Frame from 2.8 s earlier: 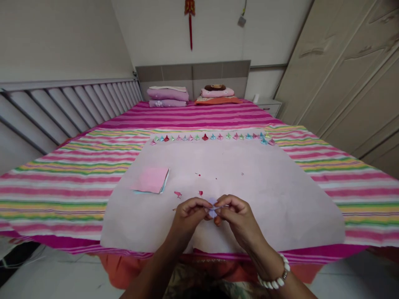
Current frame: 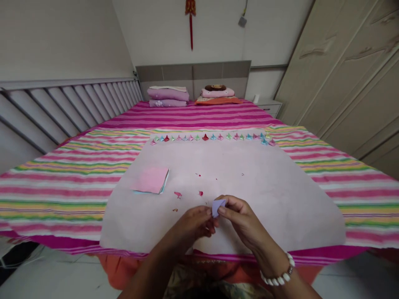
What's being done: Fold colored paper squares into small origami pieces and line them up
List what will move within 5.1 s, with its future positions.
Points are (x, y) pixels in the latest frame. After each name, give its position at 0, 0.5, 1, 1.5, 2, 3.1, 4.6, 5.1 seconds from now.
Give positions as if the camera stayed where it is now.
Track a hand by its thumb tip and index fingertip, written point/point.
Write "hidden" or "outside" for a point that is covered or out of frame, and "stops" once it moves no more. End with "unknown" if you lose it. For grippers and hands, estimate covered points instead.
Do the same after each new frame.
small purple origami piece: (218, 207) (211, 210) (214, 214) (215, 215) (211, 210) (211, 212) (212, 186) (211, 188)
left hand: (213, 209)/(215, 217) (211, 209)/(212, 212) (211, 212)/(212, 211) (216, 215)/(210, 214) (214, 213)/(210, 207) (209, 207)/(205, 216) (209, 188)/(212, 189) (208, 187)/(209, 188)
right hand: (218, 208)/(217, 210) (212, 213)/(215, 213) (215, 213)/(216, 212) (215, 215)/(215, 211) (212, 215)/(213, 210) (214, 207)/(217, 214) (214, 186)/(212, 186) (216, 188)/(216, 190)

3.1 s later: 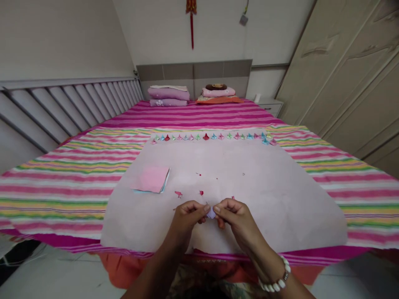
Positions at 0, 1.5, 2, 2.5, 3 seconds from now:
small purple origami piece: (211, 212) (212, 184) stops
left hand: (210, 207)/(206, 216) (210, 188)/(212, 189) (208, 187)/(209, 188) (205, 189)/(211, 188) (209, 190)/(213, 187)
right hand: (214, 206)/(217, 214) (214, 186)/(212, 186) (216, 188)/(216, 189) stops

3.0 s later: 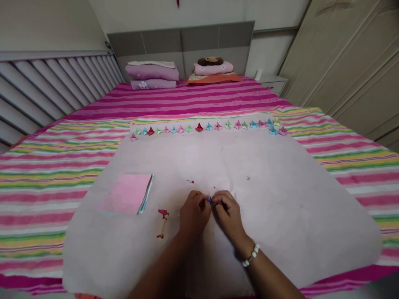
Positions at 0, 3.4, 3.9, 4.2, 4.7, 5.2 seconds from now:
small purple origami piece: (210, 200) (264, 131) stops
right hand: (217, 203)/(212, 204) (230, 158)/(228, 155) (203, 196)/(201, 201) (203, 200)/(201, 202) stops

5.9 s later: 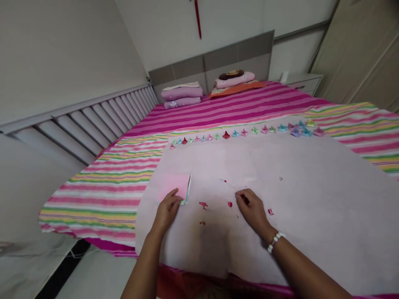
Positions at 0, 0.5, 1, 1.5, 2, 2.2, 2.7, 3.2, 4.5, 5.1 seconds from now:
left hand: (179, 200)/(182, 200) (179, 200)/(182, 196) (181, 201)/(178, 188) (176, 197)/(180, 192) (175, 200)/(182, 199) (182, 204)/(183, 195) stops
right hand: (237, 195)/(236, 198) (237, 195)/(236, 198) (238, 195)/(236, 198) (238, 195)/(236, 198) (238, 195)/(236, 197) (238, 195)/(236, 197) (238, 195)/(237, 197) (238, 195)/(236, 197) (233, 193)/(233, 196) (183, 196)/(181, 199)

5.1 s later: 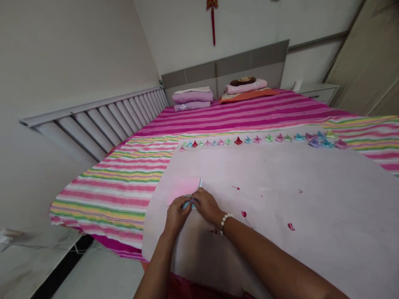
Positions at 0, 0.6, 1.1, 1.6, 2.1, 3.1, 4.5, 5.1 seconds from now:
light blue paper square: (188, 203) (202, 193) (210, 197) (200, 204) (208, 204) (251, 219) (280, 264) (288, 250)
left hand: (190, 203)/(191, 200) (189, 205)/(192, 197) (183, 197)/(203, 198) (193, 201)/(199, 202) (202, 206)/(207, 204) (214, 211)/(218, 213) (251, 250)/(254, 235) (236, 235)/(245, 241)
right hand: (193, 200)/(191, 203) (216, 201)/(212, 207) (231, 214)/(224, 215) outside (223, 201)/(228, 211) (260, 217)/(252, 219) (296, 272)/(285, 234) (311, 264)/(292, 254)

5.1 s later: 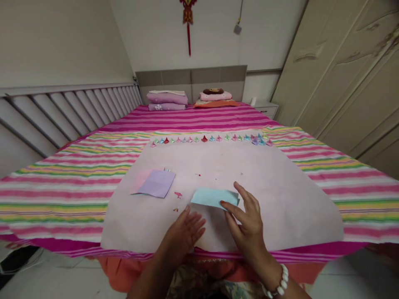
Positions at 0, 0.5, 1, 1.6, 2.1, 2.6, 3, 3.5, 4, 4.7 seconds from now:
light blue paper square: (214, 199) (203, 202) (202, 204) (210, 217) (211, 218) (214, 229) (216, 225) (215, 217) (210, 205) (210, 200)
left hand: (191, 206)/(198, 211) (195, 200)/(199, 198) (197, 201)/(200, 197) (207, 208)/(212, 206) (207, 208)/(212, 205) (209, 217)/(210, 206) (209, 213)/(213, 212) (208, 207)/(205, 212) (201, 200)/(200, 209) (207, 206)/(203, 210)
right hand: (231, 209)/(220, 204) (236, 216)/(228, 198) (223, 221)/(212, 206) (216, 213)/(213, 198) (226, 205)/(220, 193) (220, 204)/(220, 202) (223, 195)/(216, 194) (222, 194)/(214, 192) (212, 220)/(215, 211) (218, 211)/(221, 209)

